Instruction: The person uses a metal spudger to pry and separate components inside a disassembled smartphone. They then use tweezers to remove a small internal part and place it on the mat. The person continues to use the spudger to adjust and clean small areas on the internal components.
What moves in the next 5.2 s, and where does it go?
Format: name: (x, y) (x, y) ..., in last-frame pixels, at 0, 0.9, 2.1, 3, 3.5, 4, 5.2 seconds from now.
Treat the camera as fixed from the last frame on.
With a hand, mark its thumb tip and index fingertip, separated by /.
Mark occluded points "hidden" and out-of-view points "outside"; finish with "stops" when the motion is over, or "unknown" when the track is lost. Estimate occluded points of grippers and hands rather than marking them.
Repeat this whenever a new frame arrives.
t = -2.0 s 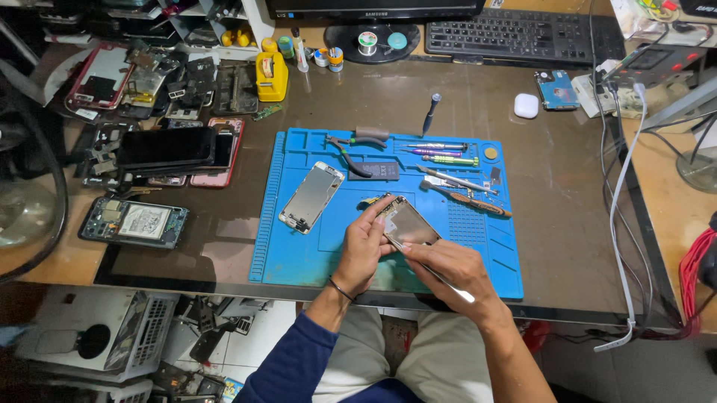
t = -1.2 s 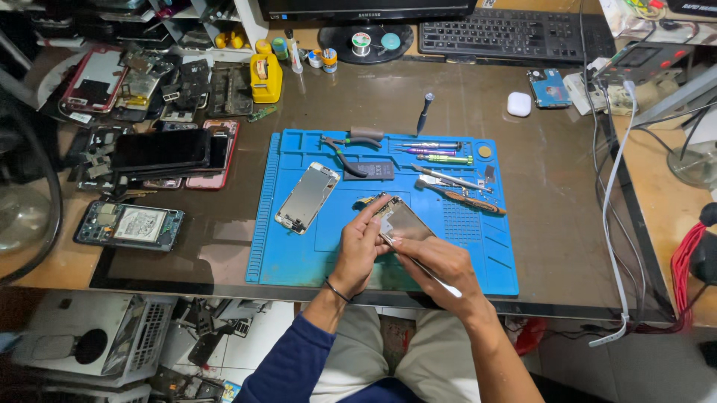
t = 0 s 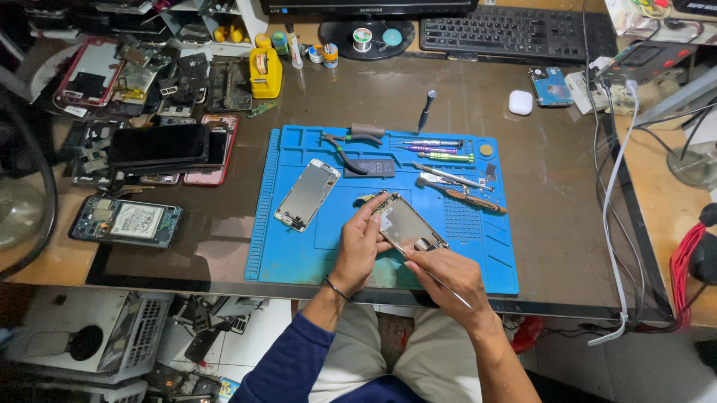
gold phone housing: (408, 225) (404, 225) (419, 228) stops
thin metal spudger: (435, 278) (441, 259) (430, 291) (430, 285) (428, 289) (428, 285) (424, 284)
left hand: (375, 220)/(384, 198) (371, 211)/(382, 192) (392, 222)/(407, 209) (390, 221)/(405, 204) (386, 221)/(399, 206) stops
right hand: (410, 262)/(402, 258) (411, 256)/(417, 235) (414, 282)/(409, 272) (409, 274)/(400, 271) (408, 280)/(400, 275) (407, 280)/(401, 274) (402, 274)/(395, 272)

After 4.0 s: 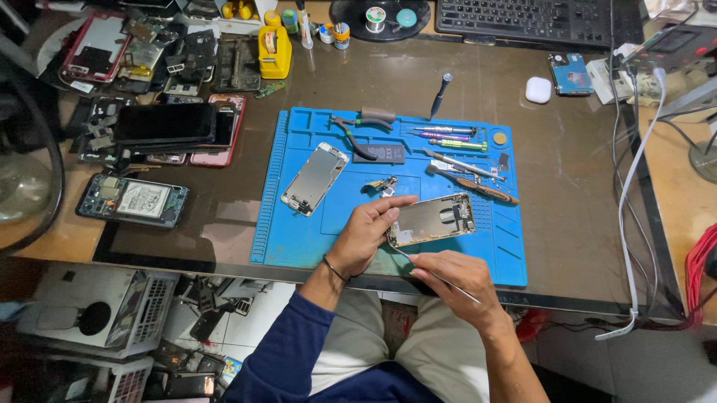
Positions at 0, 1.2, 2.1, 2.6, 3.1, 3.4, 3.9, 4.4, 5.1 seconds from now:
gold phone housing: (430, 221) (429, 217) (424, 217) (423, 216) (433, 237) (420, 216) (410, 217) stops
thin metal spudger: (437, 275) (433, 274) (426, 273) (467, 254) (477, 225) (481, 234) (453, 284) (444, 295) (420, 258)
left hand: (397, 209)/(412, 195) (395, 207)/(407, 193) (379, 190)/(409, 197) (388, 198)/(408, 196) (413, 212)/(423, 200) (397, 203)/(402, 189) (393, 203)/(395, 173) (393, 204)/(397, 175) (383, 195)/(391, 175)
right hand: (415, 269)/(409, 263) (410, 263)/(404, 260) (401, 256)/(394, 253) (453, 239)/(453, 221) (452, 208)/(445, 201) (468, 218)/(473, 197) (433, 272)/(427, 258) (426, 282)/(418, 273) (407, 243)/(396, 234)

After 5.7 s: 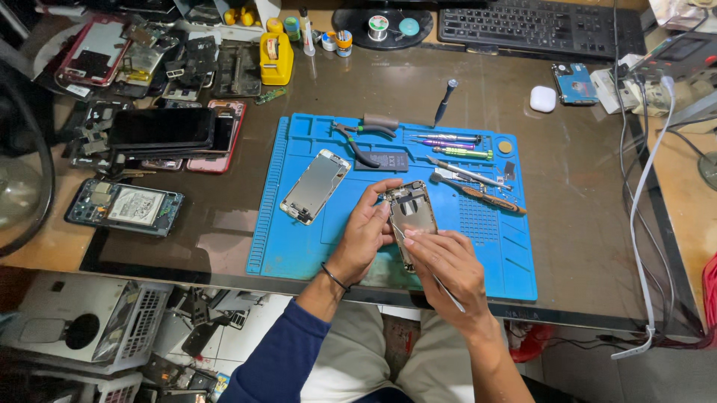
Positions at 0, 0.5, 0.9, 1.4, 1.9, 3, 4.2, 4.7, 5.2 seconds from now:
thin metal spudger: (427, 266) (429, 275) (428, 273) (426, 270) (430, 268) (428, 244) (426, 241) (429, 240) (441, 253)
left hand: (386, 203)/(396, 182) (387, 204)/(398, 183) (391, 203)/(404, 185) (392, 202)/(405, 186) (387, 214)/(401, 177) (403, 228)/(407, 183) (407, 224)/(405, 181) (406, 226)/(408, 179) (403, 229)/(403, 171)
right hand: (410, 252)/(399, 244) (412, 257)/(400, 247) (413, 262)/(403, 251) (415, 259)/(400, 248) (423, 258)/(404, 248) (411, 232)/(401, 215) (405, 221)/(400, 208) (408, 226)/(401, 210) (418, 235)/(407, 230)

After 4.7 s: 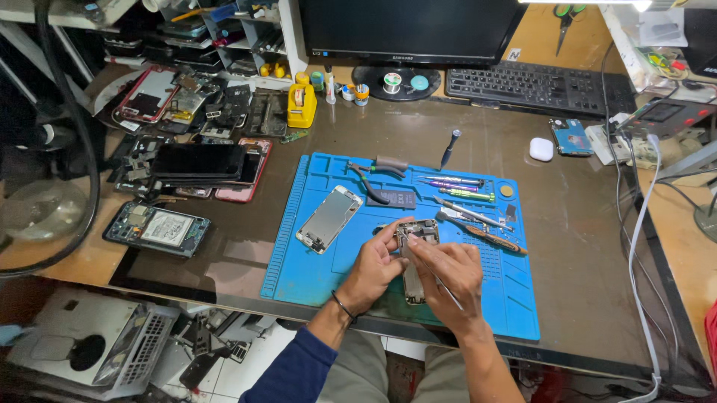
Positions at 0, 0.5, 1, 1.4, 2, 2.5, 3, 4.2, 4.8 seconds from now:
thin metal spudger: (434, 272) (444, 284) (439, 296) (440, 307) (448, 332) (444, 341) (437, 331) (455, 333) (452, 341)
left hand: (412, 259)/(415, 216) (410, 262)/(411, 208) (398, 239)/(406, 220) (403, 240)/(410, 222) (403, 241)/(408, 221) (403, 242)/(403, 222) (403, 241)/(403, 222) (408, 245)/(410, 222) (408, 245)/(410, 222)
right hand: (414, 258)/(409, 243) (423, 267)/(413, 262) (421, 280)/(412, 275) (426, 297)/(414, 286) (428, 317)/(418, 303) (431, 324)/(417, 310) (429, 311)/(413, 303) (435, 315)/(420, 309) (431, 322)/(420, 314)

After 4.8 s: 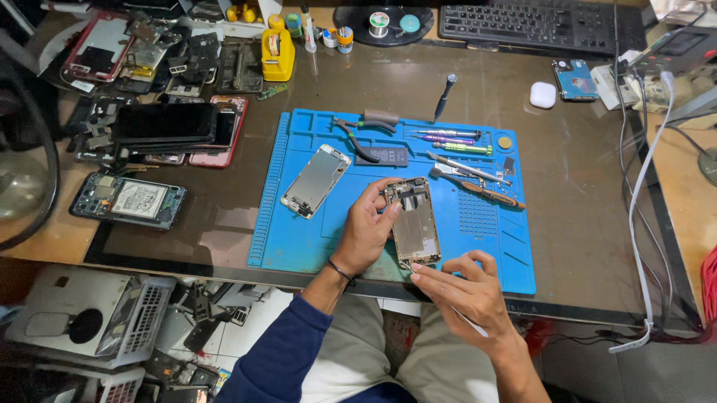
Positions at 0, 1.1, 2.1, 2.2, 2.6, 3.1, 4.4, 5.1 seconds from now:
thin metal spudger: (448, 301) (428, 277) (426, 271) (429, 275) (426, 272) (427, 277) (432, 285) (437, 301)
right hand: (426, 283)/(414, 276) (421, 260)/(403, 250) (417, 254)/(400, 244) (419, 259)/(402, 249) (421, 253)/(399, 245) (420, 259)/(401, 251) (419, 266)/(404, 258) (424, 283)/(405, 273)

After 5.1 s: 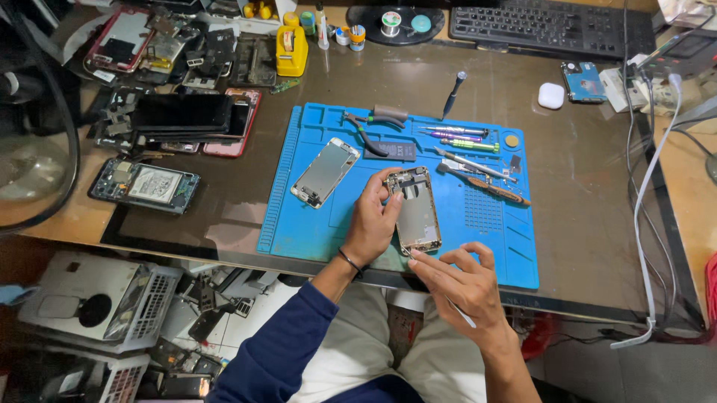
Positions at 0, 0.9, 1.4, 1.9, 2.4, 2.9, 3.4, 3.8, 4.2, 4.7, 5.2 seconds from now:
gold phone housing: (413, 210) (414, 210) (413, 207) (411, 205) (412, 205) (412, 206) (413, 208) (411, 208) (410, 206) (411, 204) (431, 208)
thin metal spudger: (440, 289) (430, 284) (423, 263) (425, 268) (422, 263) (423, 263) (424, 262) (419, 244) (418, 235) (426, 259) (490, 249)
left hand: (400, 192)/(402, 168) (401, 192)/(402, 169) (398, 194)/(400, 169) (396, 193)/(397, 171) (396, 194)/(396, 172) (397, 193)/(397, 171) (393, 194)/(395, 174) (385, 193)/(394, 174) (384, 192)/(397, 167) (393, 191)/(400, 171) (411, 198)/(403, 171)
right hand: (429, 271)/(411, 261) (421, 264)/(405, 257) (418, 245)/(396, 238) (421, 251)/(401, 241) (419, 243)/(398, 236) (419, 244)/(398, 237) (419, 245)/(399, 239) (415, 227)/(394, 221) (415, 221)/(392, 209) (421, 243)/(402, 232) (465, 240)/(472, 218)

